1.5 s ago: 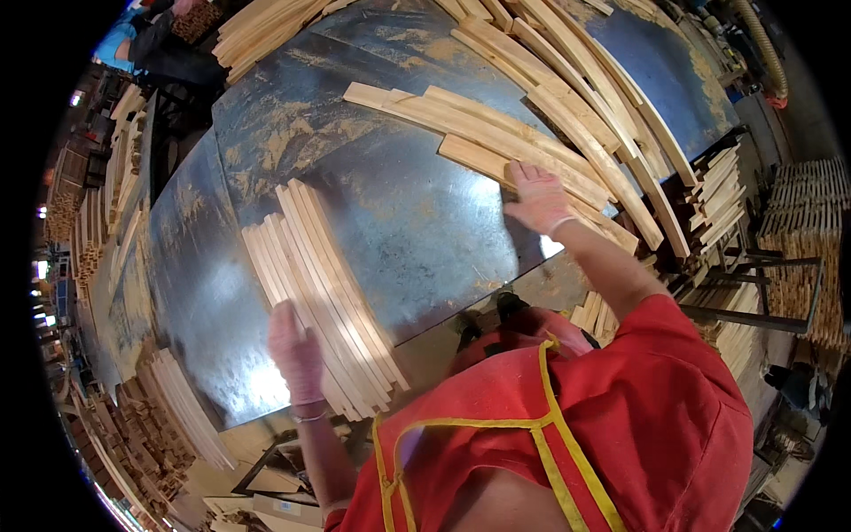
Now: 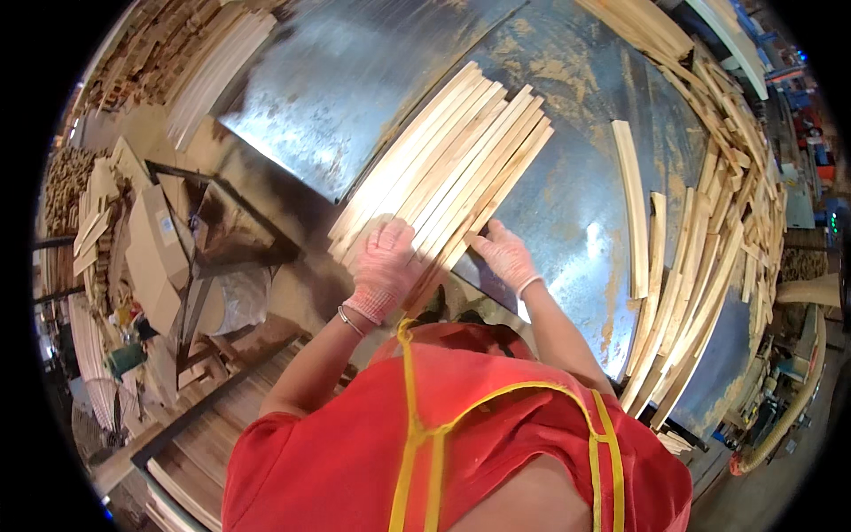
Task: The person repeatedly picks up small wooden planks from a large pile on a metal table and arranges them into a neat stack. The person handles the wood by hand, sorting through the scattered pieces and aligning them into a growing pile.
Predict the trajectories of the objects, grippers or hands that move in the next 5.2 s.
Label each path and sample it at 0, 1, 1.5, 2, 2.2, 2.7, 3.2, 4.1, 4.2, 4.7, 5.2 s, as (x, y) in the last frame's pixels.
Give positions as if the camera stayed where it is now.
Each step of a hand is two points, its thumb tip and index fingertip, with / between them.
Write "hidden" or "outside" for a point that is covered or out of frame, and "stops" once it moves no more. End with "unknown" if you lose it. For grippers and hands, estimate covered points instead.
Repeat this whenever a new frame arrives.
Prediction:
orange-toned wooden plank: hidden (611, 104) (403, 157) (416, 129) stops
narrow wooden plank: (484, 210) (481, 214) (489, 210) (537, 217) (506, 198) hidden hidden hidden hidden hidden hidden
wide tan wooden plank: hidden hidden (478, 202) (506, 202) (482, 111) (618, 199) hidden hidden hidden hidden hidden
knotty golden wooden plank: (654, 273) (654, 273) (654, 273) (654, 273) (654, 273) (654, 273) (654, 273) (634, 297) (629, 292) (812, 216) hidden
light wooden plank: hidden hidden hidden (650, 348) (650, 348) (650, 348) (642, 320) (484, 181) (481, 189) hidden hidden
thick wooden plank: hidden hidden hidden hidden hidden hidden hidden hidden hidden (696, 284) (687, 267)
left hand: (417, 260)/(412, 227) (590, 95)/(583, 87) (378, 156)/(406, 142) (477, 244)/(483, 210) (437, 199)/(436, 155) (601, 233)/(609, 210) (656, 281)/(664, 261) (477, 235)/(496, 200) (502, 265)/(515, 228) (571, 332)/(589, 304) (629, 317)/(639, 277)
right hand: (475, 237)/(486, 235) (600, 156)/(591, 154) (428, 282)/(421, 272) (452, 294)/(457, 269) (420, 274)/(432, 256) (619, 307)/(621, 297) (610, 386)/(631, 369) (581, 366)/(576, 353) (576, 363)/(571, 350) (758, 282)/(759, 280) (672, 281)/(682, 271)

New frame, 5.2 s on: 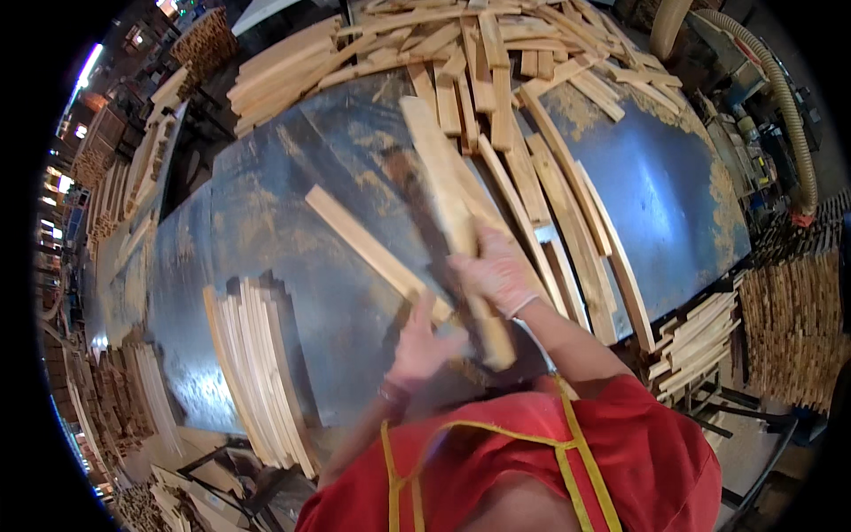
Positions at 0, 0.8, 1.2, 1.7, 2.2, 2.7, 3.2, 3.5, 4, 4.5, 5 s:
short pale wooden plank: (376, 254) (376, 254) (376, 254) (376, 254) (376, 254) (376, 254) (379, 251) (311, 363) (396, 383) (714, 339) (711, 315)
thick wooden plank: (456, 226) (440, 274) (333, 339) (298, 371) (298, 371) hidden hidden hidden hidden hidden hidden
broad wooden plank: hidden (475, 235) (484, 211) (423, 287) (311, 331) (260, 376) (244, 382) (244, 365) hidden hidden hidden
slim curved wooden plank: (532, 246) (532, 246) (532, 246) (532, 246) (576, 303) (343, 352) (312, 367) hidden hidden hidden hidden
left hand: (457, 333)/(428, 294) (378, 372)/(351, 345) (348, 362)/(344, 357) (394, 343)/(388, 325) (331, 396)/(312, 380) (266, 391)/(266, 377) (260, 416)/(256, 409) (271, 427)/(263, 420) (318, 366)/(330, 343) (475, 264)/(439, 238) (460, 266)/(444, 247)
right hand: (456, 259)/(474, 223) (446, 304)/(462, 283) (517, 291)/(541, 257) (439, 365)/(450, 309) (573, 326)/(585, 309) (328, 361)/(338, 339) (398, 290)/(405, 262) (337, 425)/(341, 392) (454, 402)/(443, 369) (687, 351)/(695, 355) (690, 329)/(694, 329)

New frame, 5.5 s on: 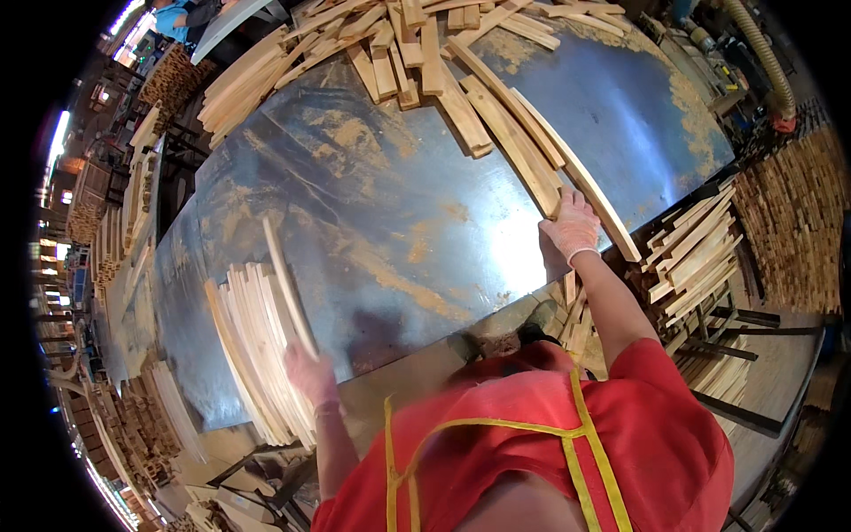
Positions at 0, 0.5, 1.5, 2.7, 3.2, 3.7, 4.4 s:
pale curved wooden plank: (293, 299) (385, 232) (408, 229) (299, 335) hidden hidden hidden
flat tan wooden plank: (516, 146) (509, 153) (425, 220) (313, 329) hidden hidden hidden
yellowish wooden plank: hidden hidden (511, 140) (364, 298) (393, 284) (340, 323) (316, 339)
long curved wooden plank: (582, 173) (582, 173) (582, 173) (562, 151) (417, 267) (346, 290) (340, 336)
left hand: (317, 354)/(296, 340) (415, 296)/(408, 279) (432, 285)/(422, 257) (376, 319)/(355, 301) (357, 237)/(345, 230) (340, 330)/(324, 324) (307, 352)/(300, 354)
right hand: (546, 223)/(568, 190) (429, 284)/(436, 247) (515, 185)/(526, 160) (554, 165)/(565, 147) (425, 299)/(419, 252) (333, 287)/(346, 279) (251, 251)/(252, 246)

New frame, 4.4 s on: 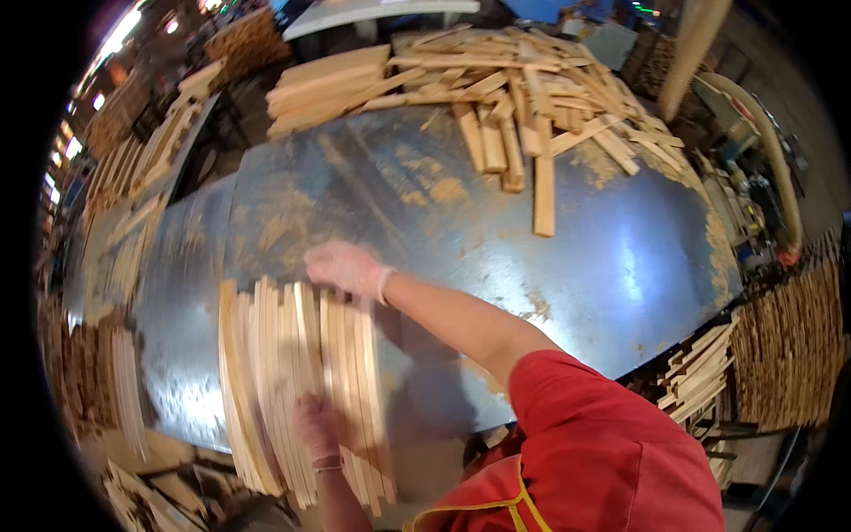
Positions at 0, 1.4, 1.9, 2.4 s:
bunch of loose wooden planks: (512, 140) (536, 132) (579, 138) (647, 197)
left hand: (323, 403)/(314, 403) (502, 74)/(482, 74) (582, 125)/(552, 128) (618, 202)/(612, 202)
right hand: (312, 273)/(308, 266) (589, 127)/(576, 127) (583, 150)/(571, 147) (698, 226)/(696, 224)

